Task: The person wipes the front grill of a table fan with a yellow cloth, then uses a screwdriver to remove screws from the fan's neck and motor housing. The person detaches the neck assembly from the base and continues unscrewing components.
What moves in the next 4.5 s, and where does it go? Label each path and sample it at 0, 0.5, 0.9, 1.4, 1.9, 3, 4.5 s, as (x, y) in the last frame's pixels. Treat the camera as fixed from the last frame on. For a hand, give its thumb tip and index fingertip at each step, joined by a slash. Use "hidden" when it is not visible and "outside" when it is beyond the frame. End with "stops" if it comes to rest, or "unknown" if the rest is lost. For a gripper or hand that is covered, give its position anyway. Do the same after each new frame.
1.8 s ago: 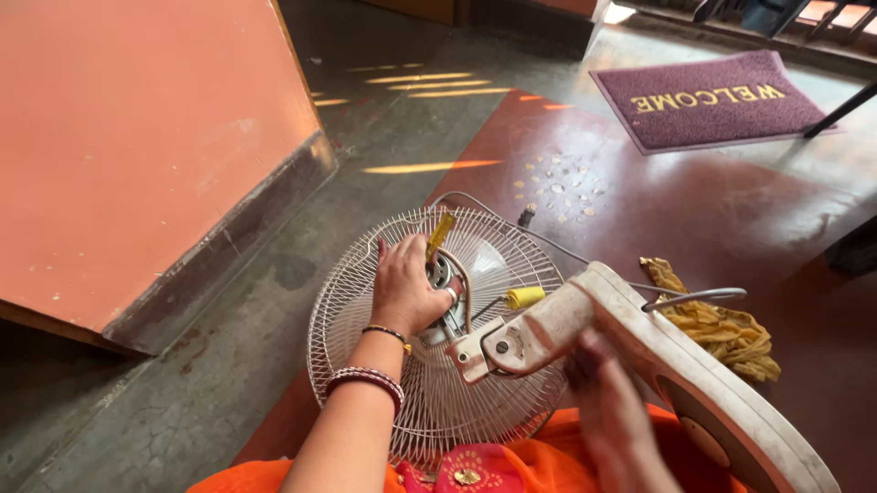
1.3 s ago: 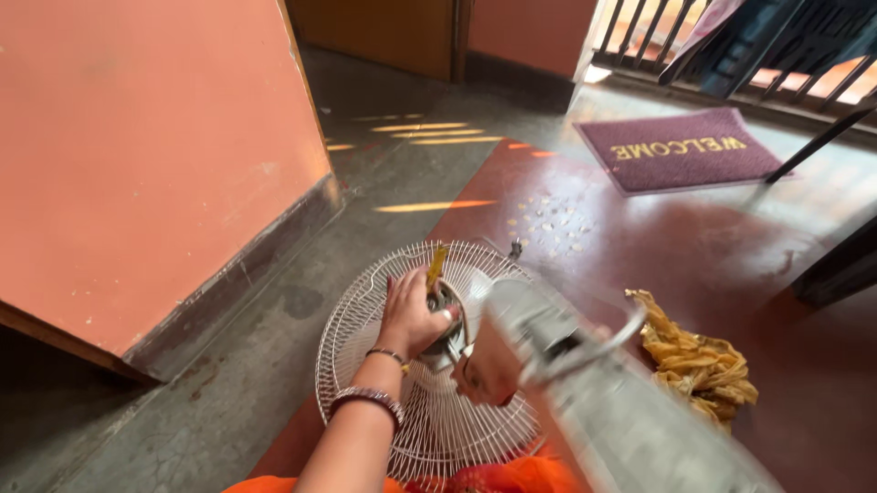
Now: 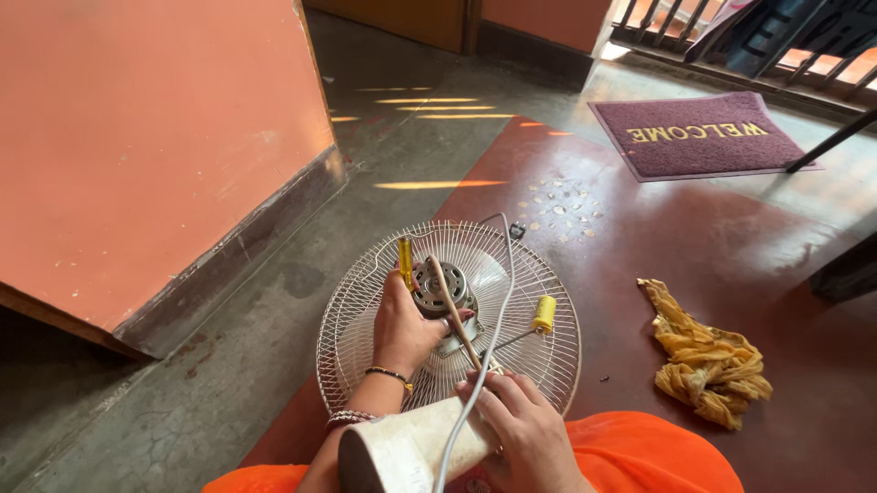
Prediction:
fan head with white wire grill and motor: (447, 334) (443, 330) (443, 329) (443, 330) (447, 336) (441, 328) (366, 323)
white plastic fan neck and base: (395, 456) (440, 460) (618, 261) (690, 193) (666, 148) (583, 240) (529, 278)
yellow-handled screwdriver: (406, 264) (402, 276) (396, 287) (405, 282) (409, 277) (427, 274) (451, 345)
left hand: (469, 319)/(409, 278) (460, 333)/(395, 280) (443, 336)/(398, 299) (446, 329)/(404, 302) (445, 326)/(404, 296) (422, 315)/(417, 267) (454, 388)/(429, 371)
right hand: (476, 460)/(462, 389) (526, 418)/(509, 363) (542, 307)/(548, 282) (587, 251)/(603, 237) (583, 211)/(601, 202) (564, 259)/(550, 265) (509, 327)/(495, 323)

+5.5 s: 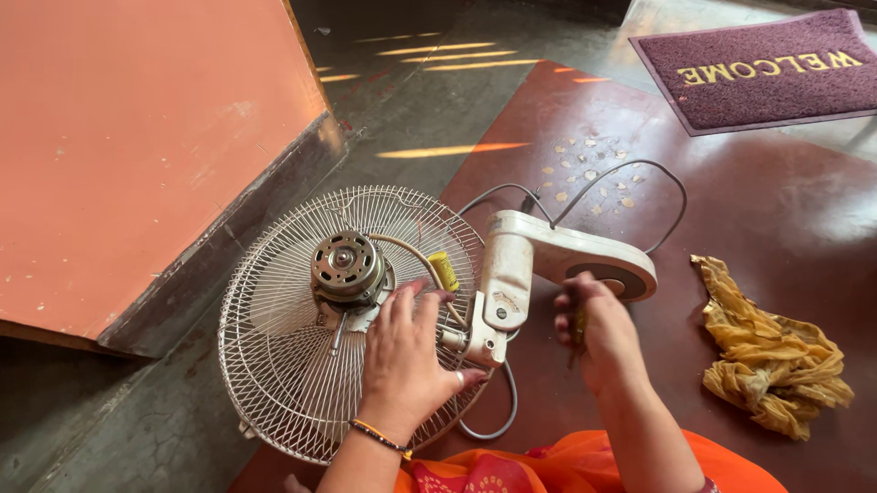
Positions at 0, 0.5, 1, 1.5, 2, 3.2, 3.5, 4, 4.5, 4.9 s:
white plastic fan neck and base: (534, 253) (532, 251) (553, 205) (588, 311) (571, 325) (496, 388) (507, 395) (516, 399) (517, 407) (519, 411)
yellow-handled screwdriver: (577, 326) (537, 305) (557, 290) hidden hidden (568, 308) (498, 311) (473, 306) (473, 314) (497, 298)
left hand: (481, 378)/(443, 289) (478, 360)/(480, 291) (524, 368)/(470, 273) (468, 344)/(456, 300) (435, 330)/(440, 292) (419, 338)/(424, 292) (425, 338)/(425, 285) (432, 336)/(394, 268) (436, 343)/(402, 275) (439, 342)/(407, 269)
right hand: (586, 276)/(569, 287) (515, 290)/(514, 303) (519, 294)/(541, 254) (512, 349)/(511, 336) (484, 366)/(501, 349) (541, 304)/(533, 316) (464, 320)/(472, 292) (441, 321)/(460, 296) (452, 324)/(458, 302) (466, 312)/(478, 279)

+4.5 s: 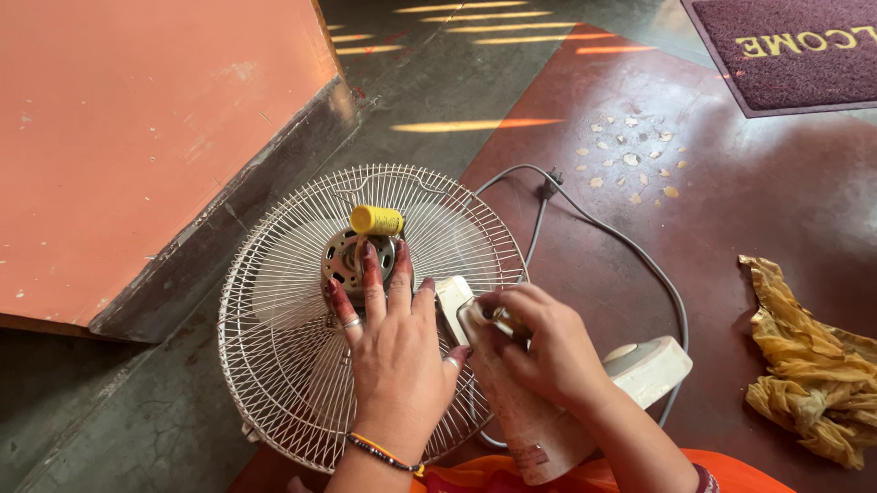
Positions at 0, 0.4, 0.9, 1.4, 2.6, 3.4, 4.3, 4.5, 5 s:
yellow-handled screwdriver: (510, 322) (540, 305) (540, 312) (530, 317) (537, 312) (537, 312) (562, 297) (554, 308) (542, 316)
left hand: (466, 352)/(429, 273) (469, 351)/(436, 267) (472, 348)/(437, 267) (473, 349)/(458, 271) (476, 358)/(472, 301) (480, 359)/(480, 292) (475, 361)/(491, 303) (474, 362)/(487, 319) (476, 361)/(478, 300)
right hand: (486, 332)/(492, 306) (503, 321)/(518, 282) (522, 318)/(511, 311) (519, 335)/(494, 308) (500, 331)/(523, 302) (517, 334)/(517, 297) (543, 315)/(539, 286) (542, 329)/(547, 307) (526, 336)/(512, 300)

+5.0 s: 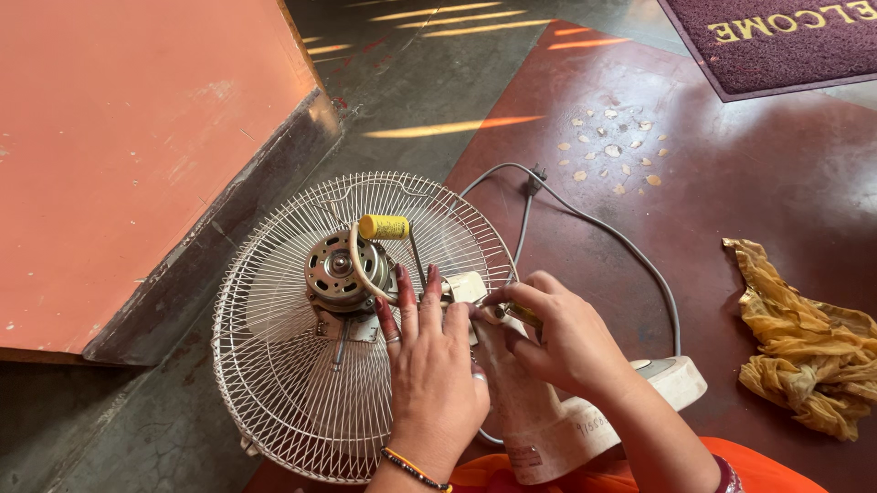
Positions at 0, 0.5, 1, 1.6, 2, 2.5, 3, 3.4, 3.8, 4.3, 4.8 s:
yellow-handled screwdriver: (523, 315) (528, 307) (533, 301) (520, 315) (530, 310) (533, 304) (543, 293) (525, 312) (534, 299) (527, 305) (524, 310)
left hand: (461, 365)/(459, 304) (465, 359)/(468, 315) (459, 357)/(472, 309) (461, 359)/(469, 302) (466, 355)/(468, 297) (462, 360)/(470, 321) (461, 362)/(474, 311) (466, 360)/(475, 294) (466, 362)/(470, 312) (467, 365)/(478, 302) (475, 367)/(480, 291)
right hand: (509, 337)/(494, 301) (497, 335)/(518, 302) (515, 333)/(519, 291) (513, 333)/(493, 297) (512, 336)/(505, 300) (501, 329)/(523, 307) (522, 319)/(525, 285) (516, 335)/(502, 298) (499, 326)/(525, 303) (517, 330)/(507, 287) (513, 336)/(506, 294)

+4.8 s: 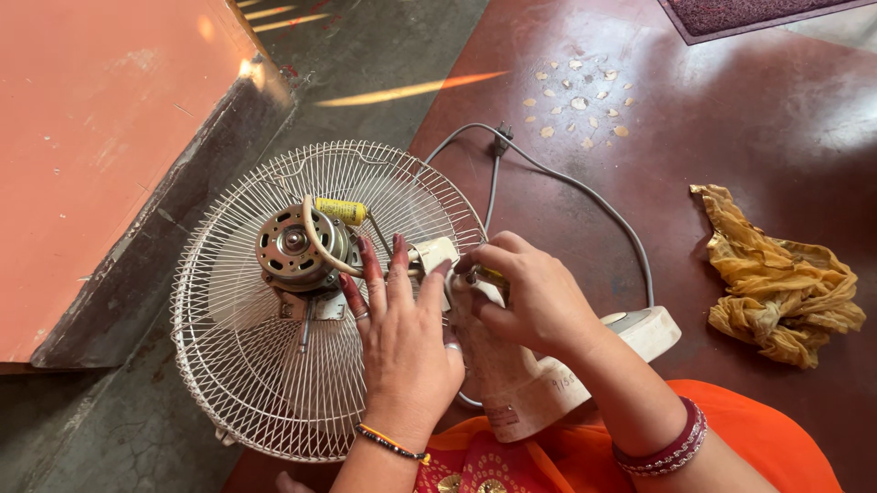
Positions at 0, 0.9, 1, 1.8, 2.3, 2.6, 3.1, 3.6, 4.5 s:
yellow-handled screwdriver: (489, 275) (504, 264) (502, 265) (499, 273) (500, 272) (509, 264) (511, 271) (533, 257) (521, 276)
left hand: (443, 338)/(442, 260) (439, 335)/(445, 285) (443, 333)/(448, 287) (445, 332)/(446, 272) (445, 337)/(447, 290) (442, 340)/(447, 278) (445, 341)/(435, 284) (452, 343)/(431, 271) (441, 342)/(426, 275)
right hand: (480, 302)/(470, 261) (482, 298)/(495, 261) (474, 304)/(494, 270) (487, 302)/(477, 266) (473, 302)/(484, 269) (497, 276)/(487, 247) (513, 289)/(474, 247) (527, 270)/(515, 252) (496, 303)/(489, 260)

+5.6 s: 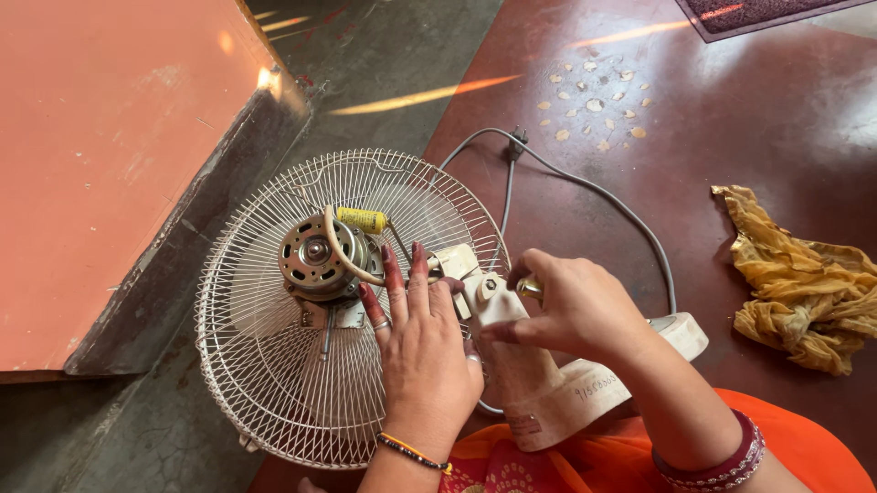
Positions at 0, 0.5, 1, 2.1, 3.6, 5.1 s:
yellow-handled screwdriver: (529, 288) (522, 309) (535, 274) (526, 286) (537, 290) (535, 278)
left hand: (460, 348)/(447, 282) (466, 350)/(447, 283) (458, 348)/(448, 281) (468, 350)/(450, 280) (473, 352)/(450, 281) (489, 345)/(467, 317)
right hand: (488, 337)/(505, 269) (478, 355)/(470, 307) (488, 314)/(507, 268) (489, 326)/(506, 291) (507, 335)/(529, 298) (515, 300)/(502, 269)

